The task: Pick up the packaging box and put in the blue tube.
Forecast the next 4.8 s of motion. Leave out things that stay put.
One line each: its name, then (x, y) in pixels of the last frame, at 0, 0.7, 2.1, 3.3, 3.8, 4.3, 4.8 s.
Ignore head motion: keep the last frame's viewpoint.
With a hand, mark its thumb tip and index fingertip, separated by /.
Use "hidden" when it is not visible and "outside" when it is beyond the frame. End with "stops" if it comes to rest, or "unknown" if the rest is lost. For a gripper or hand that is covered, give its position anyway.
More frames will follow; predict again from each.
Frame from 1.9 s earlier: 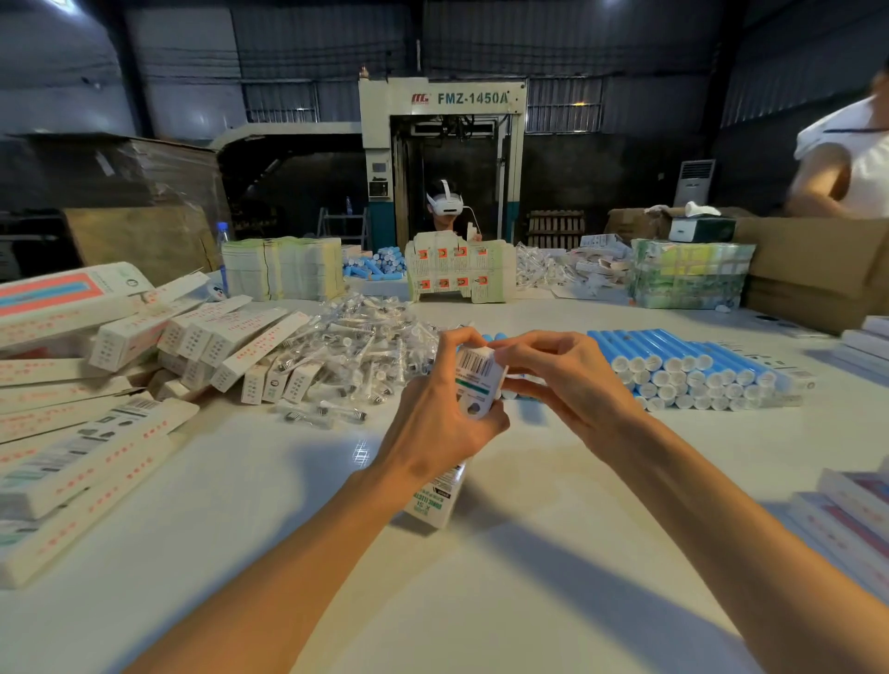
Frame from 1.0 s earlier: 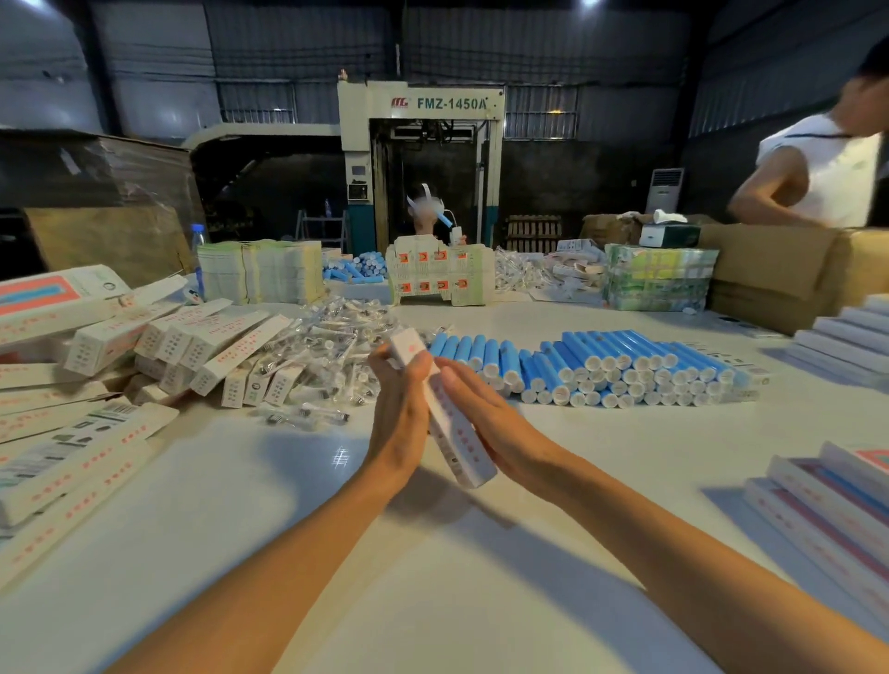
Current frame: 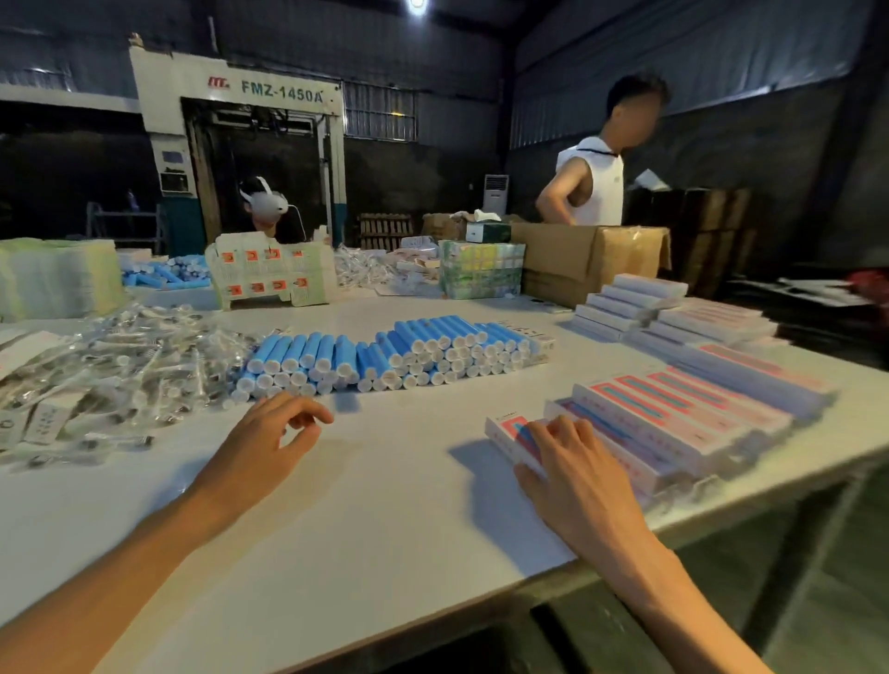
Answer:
white and pink packaging box: (539, 456) (558, 463) stops
white and pink packaging box: hidden hidden outside (173, 408) (182, 405) (175, 411) (60, 409)
blue tube: hidden hidden hidden (340, 347) (264, 250) (233, 289) hidden
left hand: (316, 428)/(331, 427) (311, 442)/(327, 439) outside (211, 397)/(204, 375) (236, 398)/(222, 373) (236, 395)/(226, 368) (122, 384)/(120, 362)
right hand: (520, 459)/(529, 432) (439, 409)/(457, 401) (269, 428)/(259, 437) (344, 353)/(356, 333) (258, 247)/(254, 246) (219, 295)/(235, 224) (203, 353)/(178, 335)

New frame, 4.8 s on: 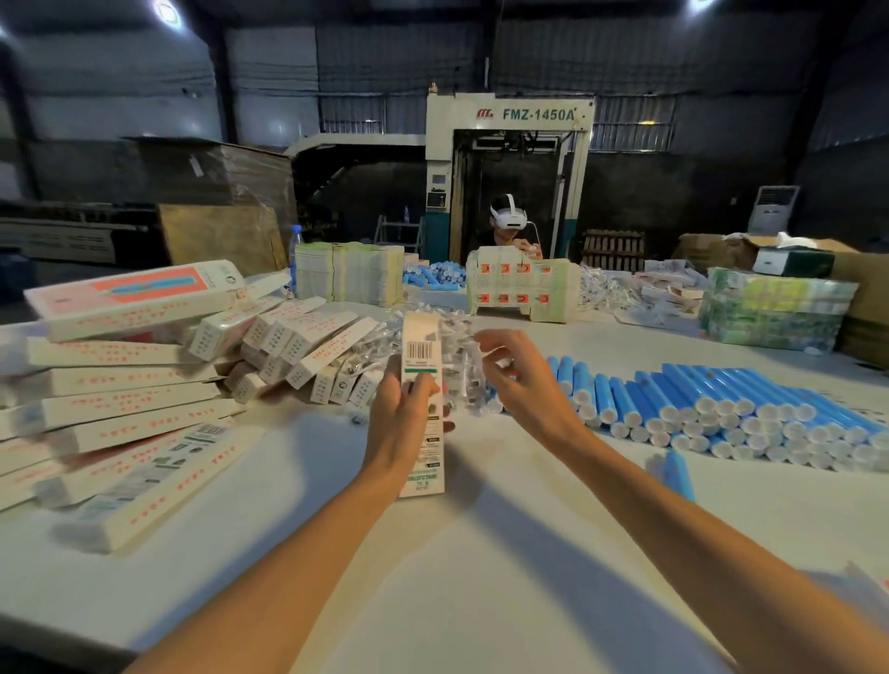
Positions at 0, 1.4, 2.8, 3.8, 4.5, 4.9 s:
white and pink packaging box: (422, 409) (464, 434) (561, 465) (553, 474) (550, 469) (543, 464)
small clear wrapped packet: hidden (619, 393) (599, 363) hidden hidden hidden
left hand: (430, 380)/(430, 359) (475, 410)/(488, 401) (584, 429)/(577, 367) (607, 472)/(589, 386) (604, 465)/(582, 375) (586, 452)/(565, 375)
right hand: (490, 364)/(474, 344) (613, 413)/(640, 356) (588, 414)/(592, 377) (625, 389)/(600, 385) (619, 392)/(598, 381) (590, 402)/(583, 379)

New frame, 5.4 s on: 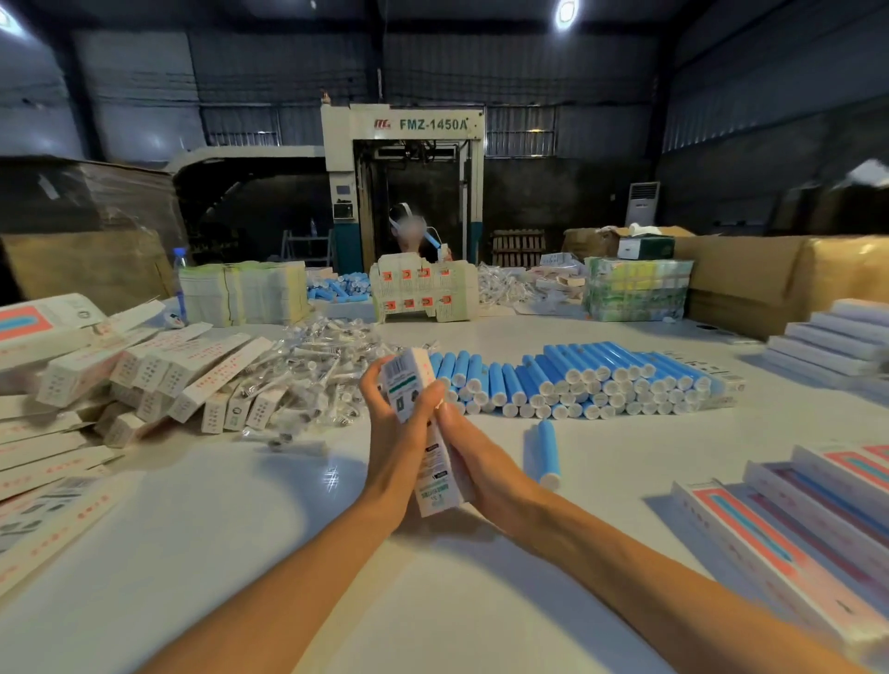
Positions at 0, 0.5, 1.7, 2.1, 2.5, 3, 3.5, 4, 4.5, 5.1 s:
white and pink packaging box: (422, 434) (573, 399) (743, 495) stops
white and pink packaging box: (56, 525) (56, 525) (56, 525) (56, 525) outside (161, 479) (393, 406) (414, 440) (420, 446) (373, 431)
blue tube: (547, 453) (547, 453) (547, 453) (547, 453) (547, 453) (547, 453) (527, 397) (505, 335) (508, 328) hidden
left hand: (440, 383)/(396, 356) (452, 410)/(448, 391) (444, 437)/(461, 430) (416, 434)/(416, 416) (117, 472)/(82, 450) (210, 456)/(163, 424) (385, 369)/(390, 364) (443, 410)/(440, 398) (453, 416)/(453, 401) (403, 391)/(407, 387)
right hand: (434, 397)/(412, 392) (571, 408)/(572, 389) (482, 383)/(490, 400) (443, 430)/(432, 423) (444, 436)/(427, 437) (457, 412)/(447, 409) (548, 448)/(549, 426) (508, 323)/(549, 297) (492, 318)/(548, 267) (451, 357)/(444, 343)

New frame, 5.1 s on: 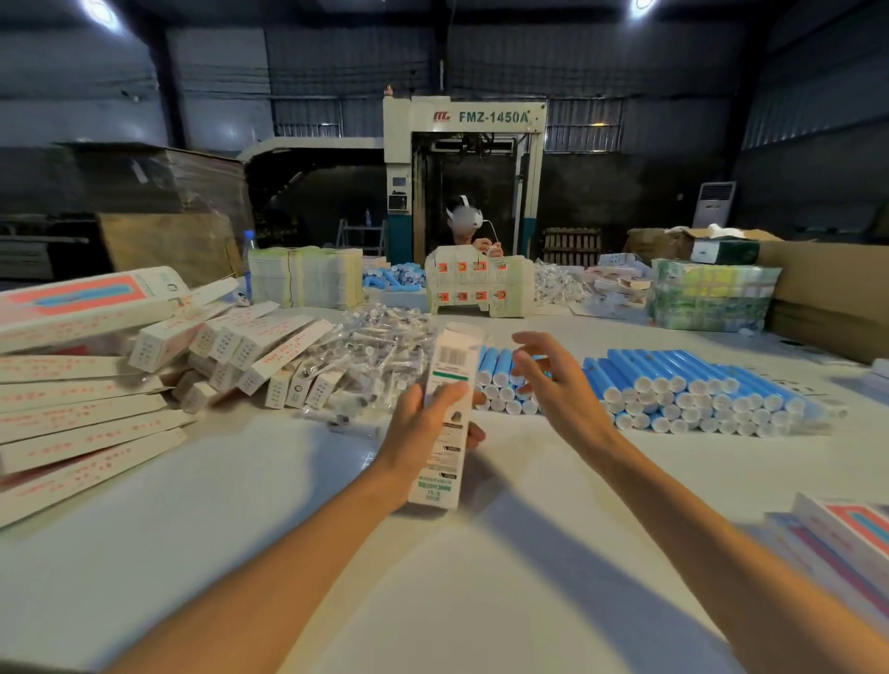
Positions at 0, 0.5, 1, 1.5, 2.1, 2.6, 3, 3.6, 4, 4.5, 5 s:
white and pink packaging box: (446, 422) (367, 380) (434, 425) (522, 454) (538, 460) (512, 444) (503, 471) (497, 476) (492, 473) (486, 467) (477, 463)
small clear wrapped packet: hidden hidden (512, 389) (603, 322) (535, 356) hidden hidden hidden hidden hidden hidden
left hand: (465, 385)/(468, 380) (383, 346)/(395, 343) (453, 389)/(473, 404) (524, 429)/(520, 406) (539, 432)/(534, 405) (508, 419)/(479, 351) (528, 444)/(500, 389) (526, 464)/(509, 388) (515, 463)/(502, 380) (510, 456)/(496, 369) (504, 446)/(483, 374)
right hand: (517, 353)/(509, 338) (369, 456)/(366, 421) (520, 395)/(519, 390) (607, 334)/(621, 316) (545, 347)/(543, 348) (509, 396)/(512, 360) (517, 391)/(503, 398) (532, 380)/(514, 377) (528, 380)/(515, 375) (521, 391)/(500, 374) (510, 390)/(502, 374)

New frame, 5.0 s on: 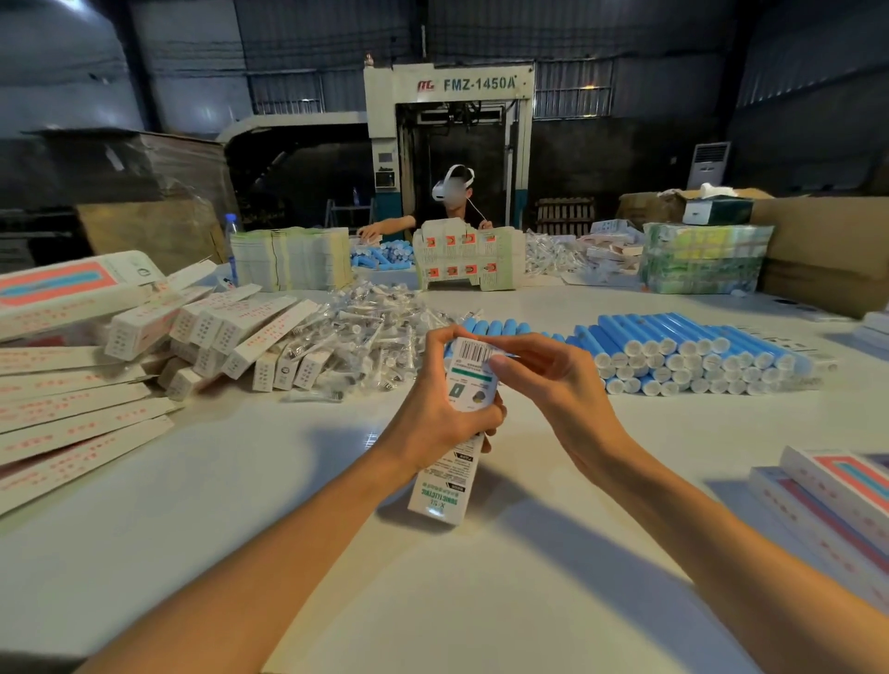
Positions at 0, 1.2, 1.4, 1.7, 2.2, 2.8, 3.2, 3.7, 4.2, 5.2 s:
white and pink packaging box: (456, 431) (594, 344) (841, 332) outside outside outside hidden hidden hidden hidden
white and pink packaging box: hidden hidden hidden hidden hidden hidden hidden (245, 320) (232, 315) (414, 397)
left hand: (492, 415)/(468, 345) (489, 432)/(508, 422) (500, 443)/(520, 439) (499, 451)/(508, 444) (478, 456)/(483, 453) (502, 458)/(525, 457) (465, 417)/(474, 420) (337, 335)/(326, 315) (279, 334)/(275, 314) (420, 363)/(436, 370)
right hand: (494, 358)/(485, 343) (582, 352)/(579, 339) (799, 342)/(799, 322) outside outside (812, 316)/(800, 332) (482, 375)/(486, 386) (474, 399)/(465, 399) (458, 402)/(447, 405) (537, 349)/(535, 340)

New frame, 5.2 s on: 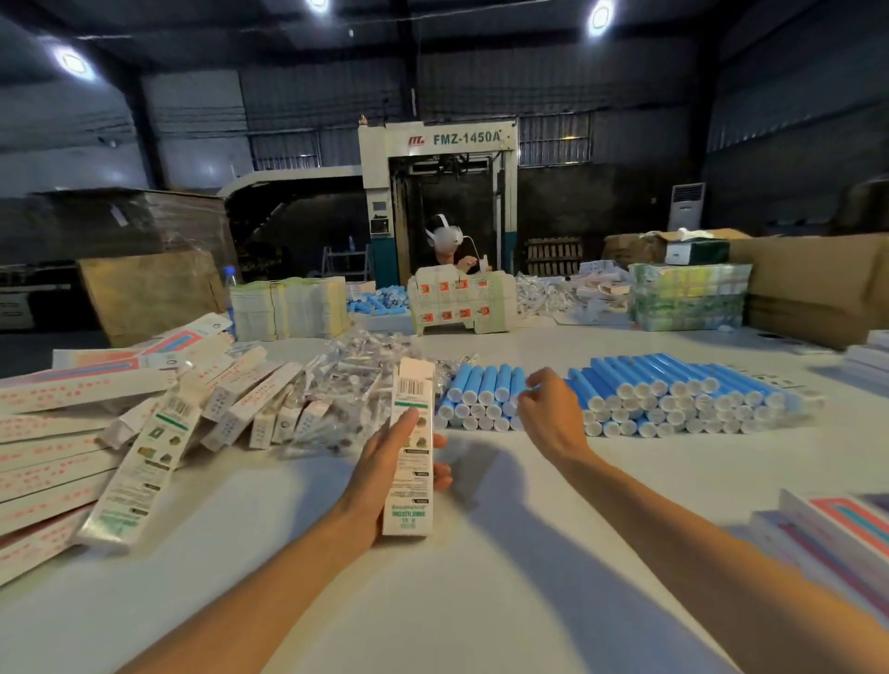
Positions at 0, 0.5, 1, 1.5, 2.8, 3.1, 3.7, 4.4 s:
white and pink packaging box: (411, 452) (403, 446) (407, 457) (415, 465) (367, 439) (378, 444) (499, 448) (500, 456)
blue tube: hidden (520, 387) (513, 350) (469, 337) hidden hidden hidden hidden
small clear wrapped packet: hidden hidden hidden hidden hidden (476, 378) (565, 343) hidden
left hand: (417, 416)/(432, 421) (419, 418)/(424, 413) (430, 427)/(436, 423) (439, 428)/(442, 424) (376, 408)/(392, 414) (387, 418)/(404, 422) (517, 421)/(520, 415) (514, 428)/(519, 423)
right hand: (531, 395)/(528, 386) (518, 385)/(520, 384) (520, 337)/(514, 364) (455, 336)/(500, 291) (378, 411)/(367, 395) (477, 391)/(483, 357) (564, 333)/(590, 320) (514, 369)/(504, 370)

